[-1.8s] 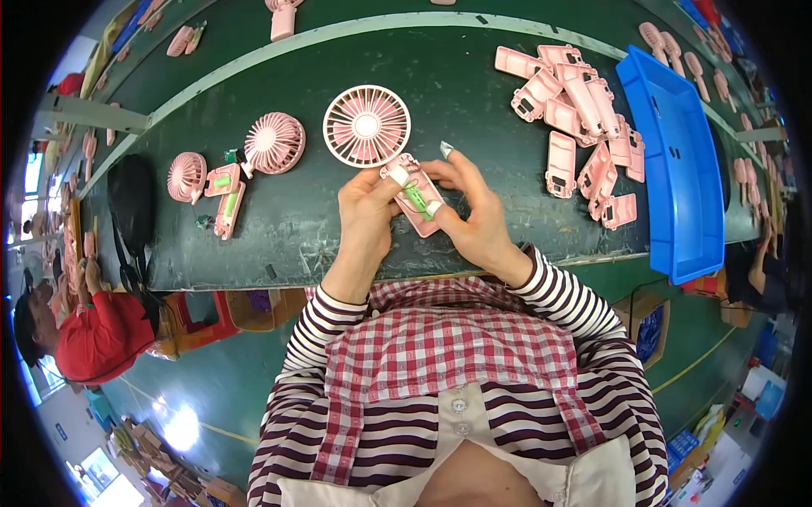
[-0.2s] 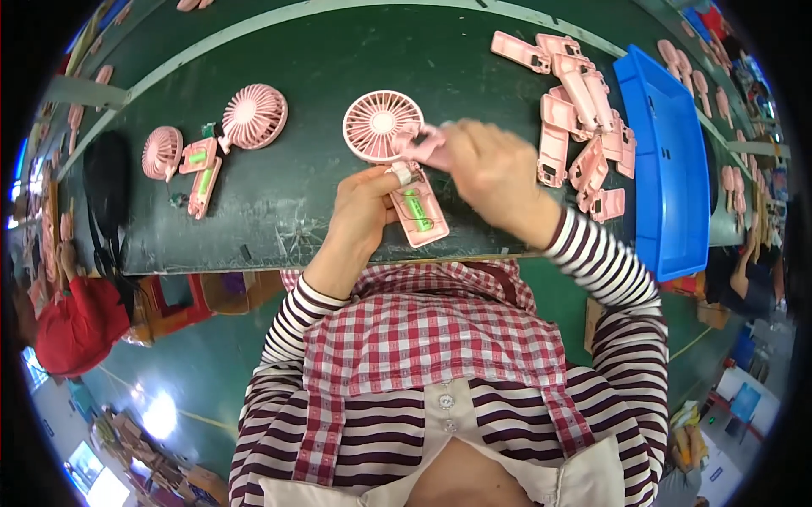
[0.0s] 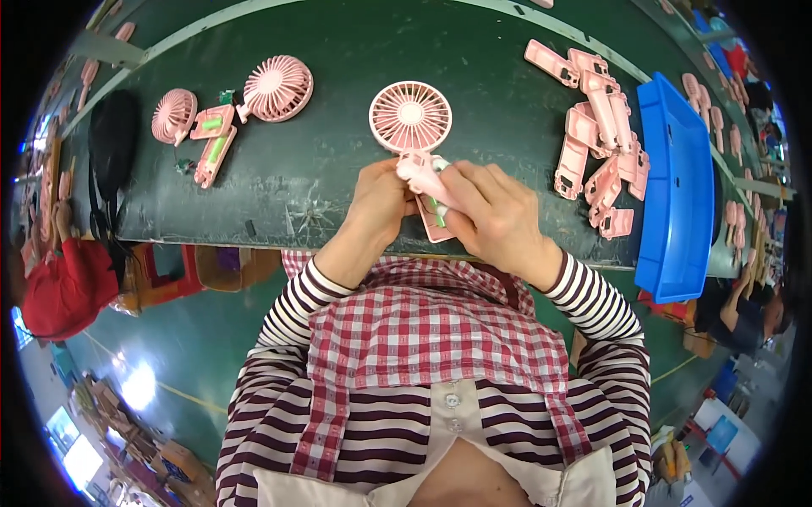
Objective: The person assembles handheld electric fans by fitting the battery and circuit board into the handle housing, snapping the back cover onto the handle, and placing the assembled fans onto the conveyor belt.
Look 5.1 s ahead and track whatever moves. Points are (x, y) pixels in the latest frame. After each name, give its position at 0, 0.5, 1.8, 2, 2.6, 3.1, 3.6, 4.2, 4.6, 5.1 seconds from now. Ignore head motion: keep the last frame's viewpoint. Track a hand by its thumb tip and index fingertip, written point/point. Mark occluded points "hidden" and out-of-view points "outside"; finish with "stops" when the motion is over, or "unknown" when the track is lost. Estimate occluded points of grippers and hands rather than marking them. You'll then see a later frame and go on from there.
pink handheld fan: (414, 137) (421, 140) (423, 137) (424, 137) (409, 119) (417, 117) (418, 121) outside outside outside
pink handle back cover: (425, 177) (481, 165) (440, 193) (440, 193) (441, 181) (447, 180) (446, 179) (421, 48) (460, 6) outside
left hand: (418, 164)/(431, 161) (433, 165)/(442, 164) (433, 156)/(446, 164) (434, 155)/(446, 162) (424, 145)/(439, 141) (434, 155)/(441, 136) (441, 160)/(444, 138) (430, 29)/(427, 31) outside outside
right hand: (459, 206)/(451, 169) (487, 196)/(503, 143) (443, 218)/(457, 174) (444, 219)/(455, 173) (431, 196)/(432, 185) (427, 195)/(424, 177) (430, 189)/(427, 169) (429, 125)/(428, 116) (416, 138)/(420, 123) (413, 136)/(419, 121)

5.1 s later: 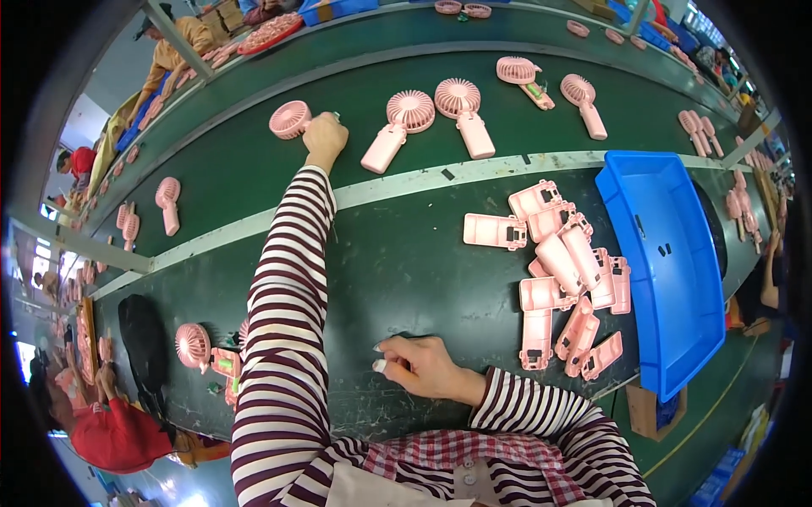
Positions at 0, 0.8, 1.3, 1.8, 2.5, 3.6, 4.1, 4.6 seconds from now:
pink handheld fan: (294, 120) (341, 345) (336, 371) (389, 340) (400, 397) (376, 384) (399, 375) (397, 373)
left hand: (337, 124)/(330, 122) (370, 356)/(369, 356) (402, 416)/(389, 395) (412, 413)/(403, 399) (398, 395)/(403, 385) (388, 390)/(394, 385) (382, 382)/(394, 380) (379, 391)/(387, 384)
right hand: (382, 366)/(384, 350) (418, 299)/(436, 264) (358, 371)/(343, 307) (406, 331)/(397, 314) (440, 376)/(414, 375) (410, 370)/(405, 339) (395, 420)/(390, 410) (391, 433)/(381, 412)

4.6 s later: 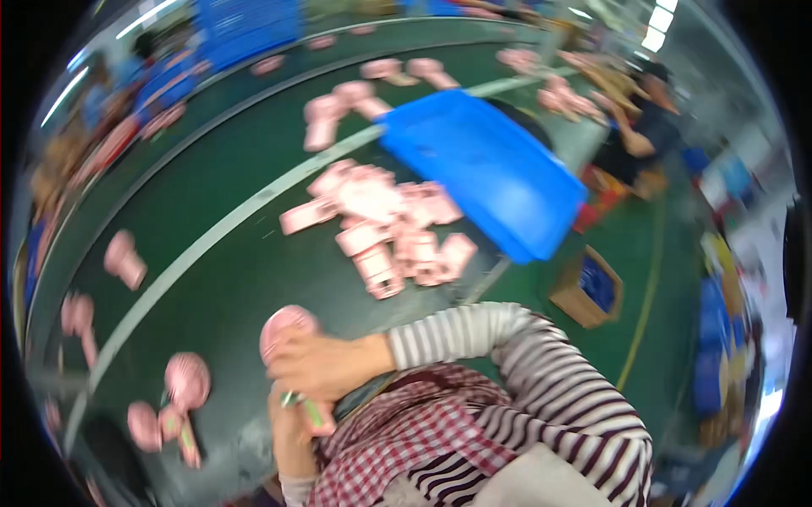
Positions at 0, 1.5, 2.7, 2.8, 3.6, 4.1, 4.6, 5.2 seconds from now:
left hand: (293, 376)/(298, 368) (296, 360)/(309, 351) (281, 367)/(296, 355) unknown
right hand: (312, 399)/(292, 381) (324, 378)/(312, 375) (317, 355)/(305, 356) (316, 355)/(305, 357) (319, 358)/(307, 358) (320, 361)/(311, 361) (326, 368)/(313, 367) (325, 371)/(318, 368)

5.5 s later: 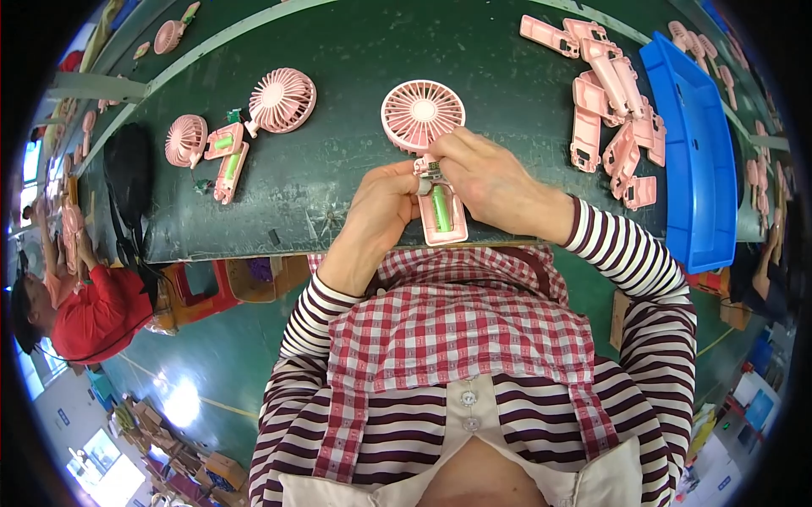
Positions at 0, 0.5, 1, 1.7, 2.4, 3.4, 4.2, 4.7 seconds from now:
pink handheld fan: (428, 137) (433, 121) (429, 138) (445, 131) (379, 81) (432, 113) (407, 132) (424, 147)
pink handle back cover: (549, 35) (549, 35) (549, 35) (549, 35) (549, 35) (549, 35) (497, 69) (494, 164)
left hand: (422, 179)/(441, 166) (428, 156)/(443, 153) (431, 160)/(443, 161) (459, 152)/(460, 158) (399, 109)/(406, 97) (429, 147)/(438, 137) (419, 154)/(427, 155) (429, 168)/(443, 172)
right hand: (457, 184)/(451, 172) (454, 174)/(456, 162) (451, 180)/(453, 172) (473, 165)/(467, 160) (457, 149)/(448, 95) (464, 201)/(432, 179) (501, 49)/(492, 33) (523, 192)/(529, 155)

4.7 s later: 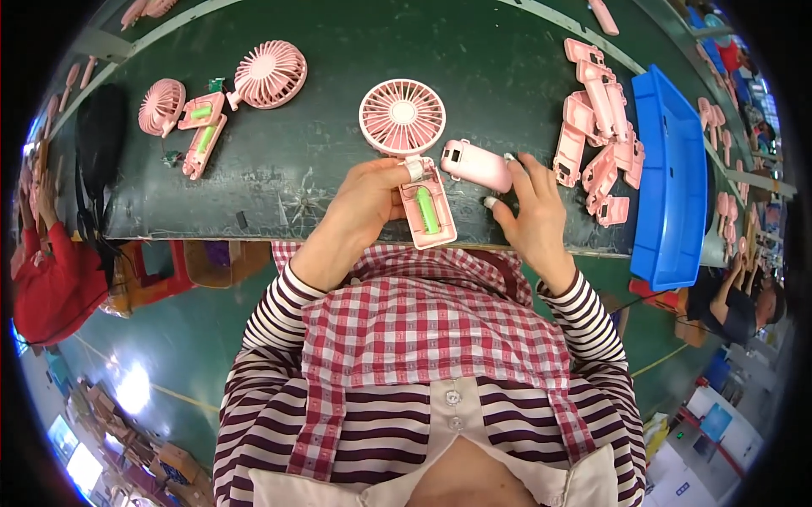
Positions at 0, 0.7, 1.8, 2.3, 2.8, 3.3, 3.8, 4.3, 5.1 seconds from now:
pink handheld fan: (410, 141) (409, 138) (413, 132) (416, 132) (411, 129) (413, 118) (414, 114) (407, 112) outside
pink handle back cover: (477, 166) (487, 159) (443, 188) (444, 188) (443, 188) (443, 189) (444, 180) (439, 176) (451, 22)
left hand: (413, 163)/(425, 168) (422, 164)/(431, 167) (412, 139)/(442, 155) (422, 144)/(445, 157) (430, 149)/(443, 153) (422, 146)/(438, 143) (426, 146)/(439, 139) (435, 162)/(439, 136) (395, 52)/(408, 51)
right hand: (502, 197)/(513, 162) (495, 184)/(505, 143) (457, 213)/(464, 168) (451, 214)/(460, 170) (453, 200)/(474, 158) (438, 194)/(434, 186) (430, 193)/(433, 176) (431, 188)/(429, 168) (431, 62)/(423, 45)

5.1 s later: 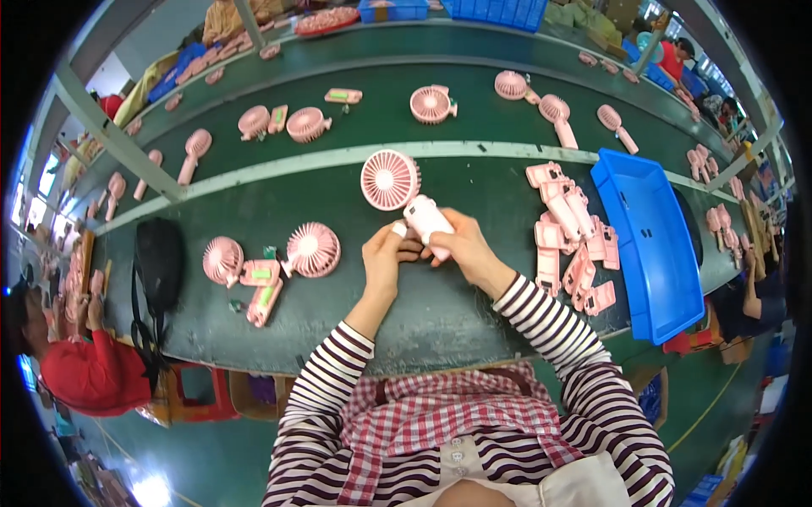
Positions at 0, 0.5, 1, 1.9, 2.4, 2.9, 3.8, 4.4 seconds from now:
pink handheld fan: (401, 193) (382, 88) (446, 96) stops
pink handle back cover: (430, 226) (390, 97) (457, 114) stops
pink handheld fan: (433, 104) (433, 104) (460, 110) (457, 189) (456, 183) (455, 194) (534, 218) (461, 263)
pink handheld fan: (310, 122) (310, 122) (310, 122) (310, 122) (363, 118) (263, 205) (262, 244) (262, 244)
left hand: (402, 228)/(412, 224) (421, 240)/(424, 236) (418, 239)/(424, 236) (385, 159)/(373, 146) (370, 134)/(365, 103) (272, 226)/(249, 189) (462, 253)/(461, 230) (426, 301)/(435, 298)
right hand: (429, 234)/(422, 218) (403, 119)/(413, 100) (447, 122)/(462, 104) (462, 192)/(479, 174) (449, 197)/(465, 176) (458, 187)/(471, 168) (538, 219)/(524, 214) (491, 262)/(468, 260)

